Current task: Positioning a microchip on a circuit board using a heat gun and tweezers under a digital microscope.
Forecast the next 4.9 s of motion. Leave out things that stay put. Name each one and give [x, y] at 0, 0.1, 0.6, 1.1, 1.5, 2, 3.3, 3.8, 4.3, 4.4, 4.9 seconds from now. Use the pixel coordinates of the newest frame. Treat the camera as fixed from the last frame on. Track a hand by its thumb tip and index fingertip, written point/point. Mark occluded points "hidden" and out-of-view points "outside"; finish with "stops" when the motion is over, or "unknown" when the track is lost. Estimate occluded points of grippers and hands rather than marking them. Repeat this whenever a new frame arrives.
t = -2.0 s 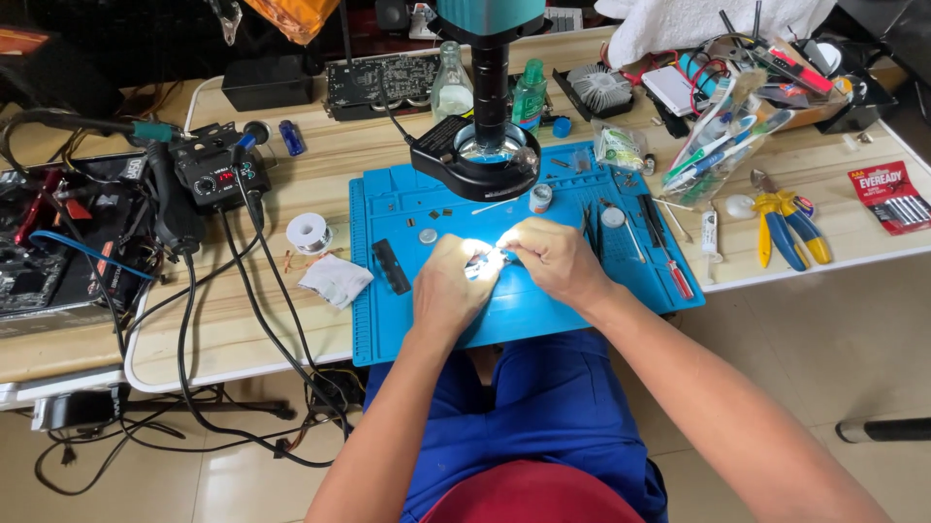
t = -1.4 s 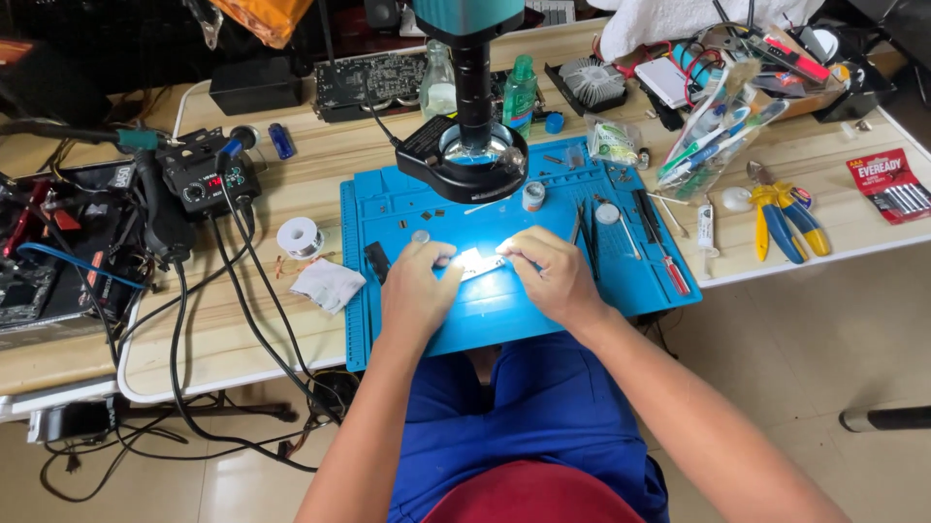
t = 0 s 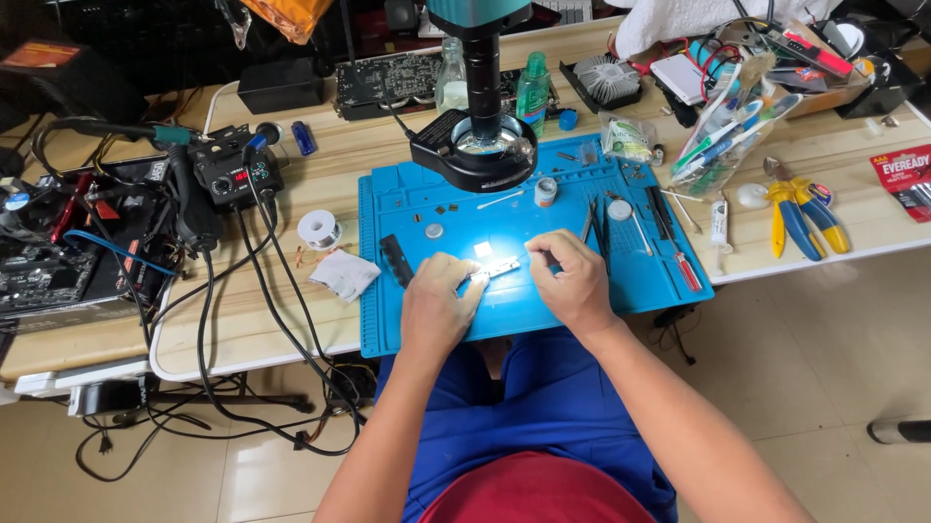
small circuit board: [496, 269] [496, 269] [502, 271] [507, 222] hidden hidden hidden hidden [481, 253] stops
short thin stick: hidden hidden [525, 250] [582, 215] [554, 224] hidden [520, 208] stops
left hand: [482, 279]/[477, 270] [483, 280]/[477, 270] [486, 280]/[481, 273] [488, 230]/[486, 228] [472, 178]/[467, 184] [481, 174]/[473, 179] [503, 187]/[501, 182] [487, 218]/[486, 208] [480, 259]/[477, 246] stops
right hand: [537, 250]/[527, 247] [534, 251]/[524, 249] [533, 252]/[525, 250] [600, 224]/[600, 220] [573, 231]/[572, 228] [539, 233]/[531, 226] [548, 245]/[543, 247] [549, 241]/[545, 244] [545, 251]/[539, 251] [544, 252]/[539, 252] [533, 281]/[532, 284]

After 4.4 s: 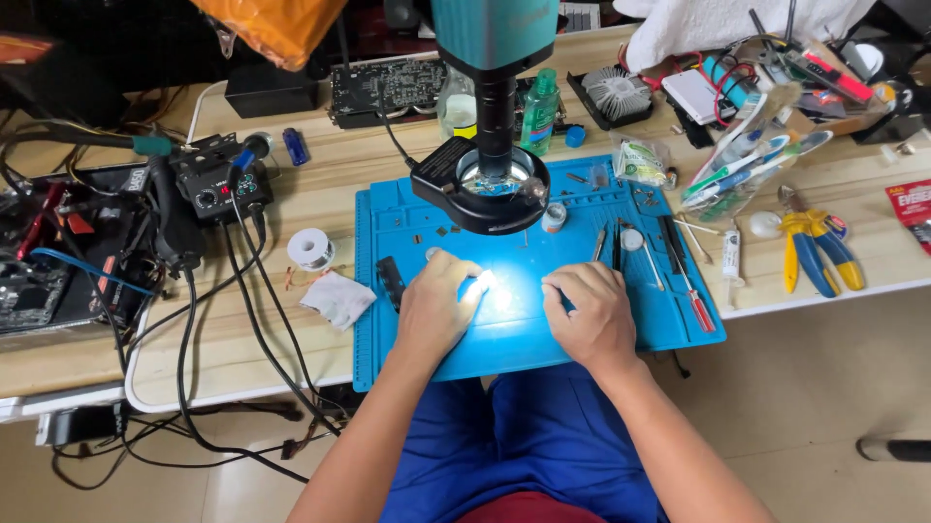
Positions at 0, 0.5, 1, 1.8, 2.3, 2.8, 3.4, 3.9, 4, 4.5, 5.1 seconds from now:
small circuit board: [483, 282] [482, 279] [482, 275] [478, 268] [479, 274] hidden hidden hidden hidden hidden [505, 288]
white cotton swab: [500, 222] [500, 222] [500, 222] [500, 222] [503, 186] [507, 147] [550, 124] [549, 90] [563, 83] [551, 110] [519, 127]
clear glass bottle with yellow label: [458, 108] [458, 108] [458, 108] [458, 108] [458, 108] hidden hidden [493, 124] stops
left hand: [481, 289]/[479, 275] [482, 285]/[477, 275] [481, 281]/[474, 272] [473, 276]/[470, 270] [468, 270]/[468, 262] [467, 149]/[460, 143] [454, 173]/[447, 160] [491, 144]/[480, 123] [491, 145]/[480, 123] [495, 138]/[480, 113] [498, 126]/[493, 109]
right hand: [551, 286]/[545, 286] [540, 322]/[539, 324] [576, 357]/[581, 318] [600, 305]/[595, 295] [493, 214]/[494, 209] [510, 159]/[510, 149] [564, 133]/[566, 129] [582, 90]/[570, 97] [585, 89]/[574, 93] [561, 104]/[547, 99] [549, 112]/[538, 116]

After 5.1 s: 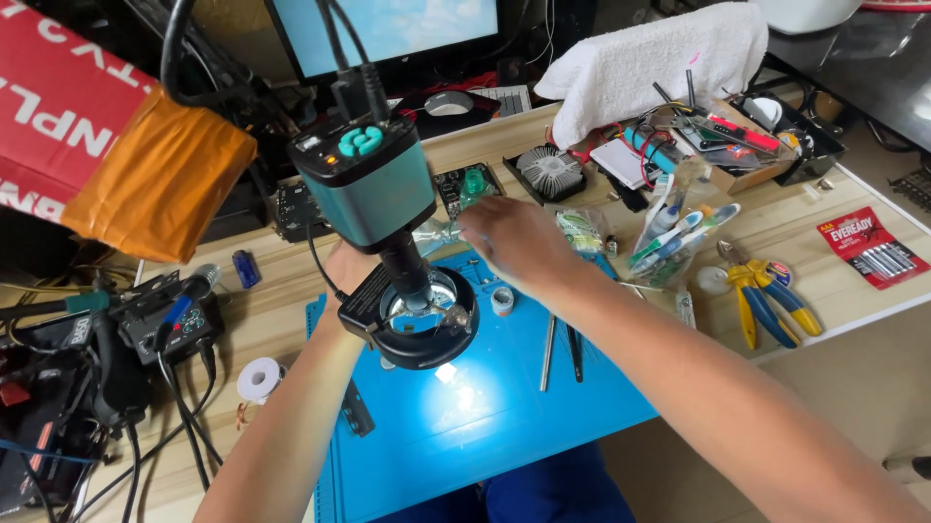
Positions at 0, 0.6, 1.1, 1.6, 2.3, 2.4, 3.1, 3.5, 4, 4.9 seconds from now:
small circuit board: [464, 398] [464, 398] [464, 398] [464, 398] [442, 388] stops
white cotton swab: [454, 232] hidden hidden [492, 313] [460, 387] [458, 389] [465, 384] [463, 386] [457, 388] [458, 376]
clear glass bottle with yellow label: [432, 237] [430, 236] [432, 241] [416, 230] [393, 214] stops
left hand: [429, 240]/[424, 222] [411, 269]/[399, 248] [455, 215]/[431, 191] [416, 243]/[384, 225] [442, 398]/[434, 386] [446, 394]/[437, 383] [437, 388]/[437, 376] stops
right hand: [471, 228]/[462, 231] [467, 227]/[458, 222] [467, 235]/[462, 218] [502, 318]/[490, 312] [485, 388]/[483, 392] [486, 389]/[484, 396] [492, 388]/[491, 395] [487, 386]/[488, 397] [481, 386]/[486, 396] [488, 380]/[484, 385]

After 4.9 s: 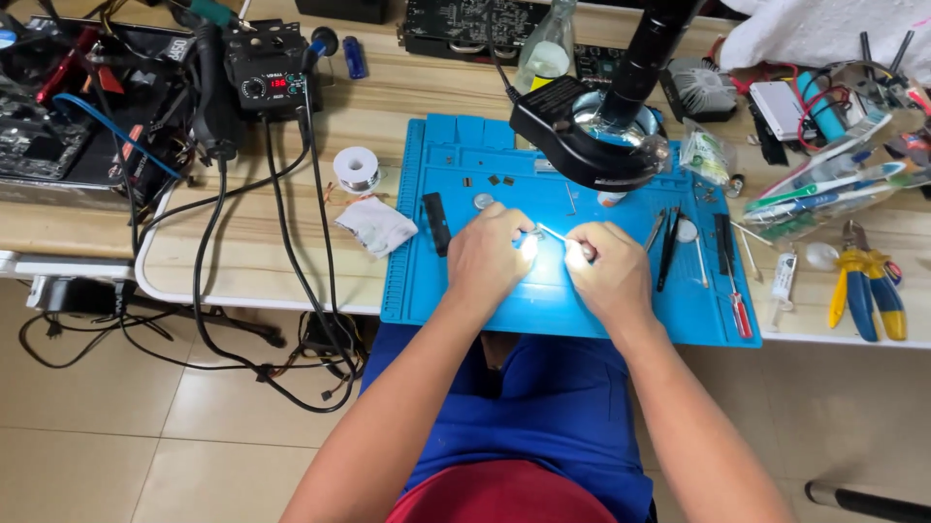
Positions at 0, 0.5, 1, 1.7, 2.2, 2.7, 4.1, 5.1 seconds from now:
white cotton swab: [557, 235] [557, 236] [564, 243] [561, 253] [574, 249] [565, 256] stops
left hand: [527, 246]/[530, 231] [528, 246]/[529, 232] [525, 239]/[529, 225] [534, 247]/[536, 233] [534, 240]/[529, 235] [534, 250]/[536, 239] [522, 253]/[524, 249] [520, 247]/[531, 236]
right hand: [578, 252]/[574, 255] [574, 251]/[573, 252] [585, 258]/[584, 257] [581, 256]/[579, 262] [587, 259]/[584, 261] [583, 264]/[585, 271] [583, 259]/[578, 264] [578, 261]/[577, 266]

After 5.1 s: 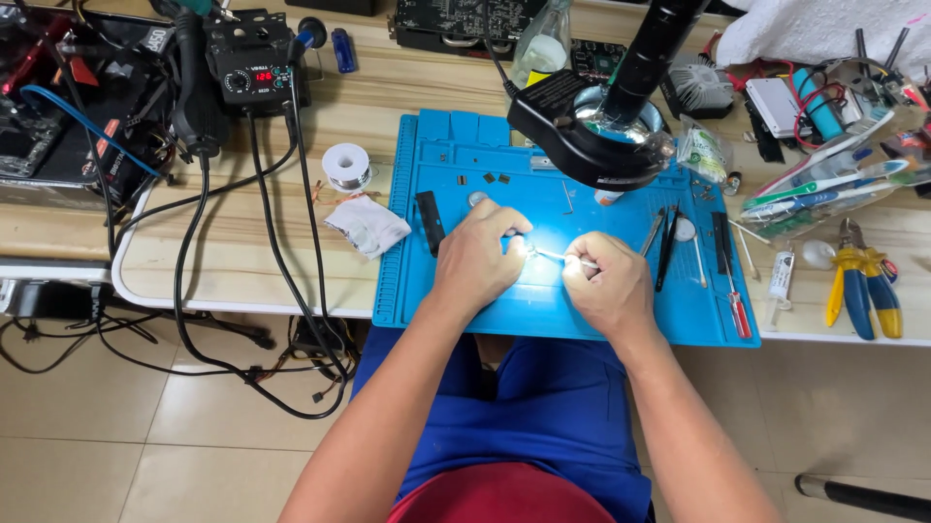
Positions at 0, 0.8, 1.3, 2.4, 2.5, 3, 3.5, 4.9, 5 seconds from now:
small circuit board: [525, 248] [528, 250] [531, 254] [531, 248] [533, 249] [547, 253] stops
white cotton swab: [560, 257] [557, 253] [557, 259] [576, 237] [592, 228] [666, 179] [698, 145] [679, 116] [697, 98]
clear glass bottle with yellow label: [543, 46] [543, 46] [543, 46] [543, 46] [543, 46] [556, 70] [573, 67] [602, 98] [603, 83]
left hand: [517, 248]/[528, 237] [520, 254]/[530, 244] [520, 252]/[530, 242] [531, 245]/[532, 233] [536, 226]/[536, 211] [593, 66]/outside [602, 50]/outside [576, 39]/[550, 9] [573, 46]/[548, 18]
right hand: [576, 262]/[575, 267] [569, 260]/[569, 265] [562, 258]/[564, 263] [589, 245]/[586, 244] [603, 238]/[600, 236] [696, 200]/[687, 182] [735, 147]/[722, 138] [695, 127]/[711, 117] [717, 122]/[728, 111]

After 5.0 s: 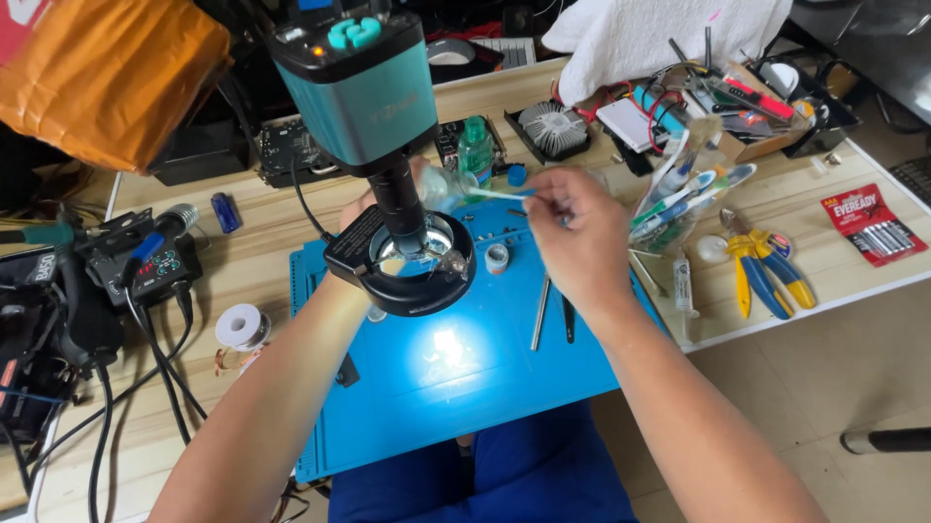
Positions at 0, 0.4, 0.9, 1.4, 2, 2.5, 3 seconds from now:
small circuit board: [449, 346] [449, 346] [449, 346] [432, 360] [436, 355] [442, 359] [444, 361]
white cotton swab: [499, 193] [483, 313] [462, 353] [464, 353] stops
clear glass bottle with yellow label: [439, 186] [409, 182] [371, 178] stops
left hand: [392, 171]/[362, 154] [392, 192]/[369, 176] [389, 243]/[348, 205] [430, 366]/[430, 356] [439, 362]/[431, 356] stops
right hand: [526, 207]/[529, 196] [510, 317]/[507, 313] [485, 359]/[475, 350] [488, 358]/[478, 356] [487, 356]/[480, 356] [484, 360]/[481, 363] [486, 356]/[486, 361]

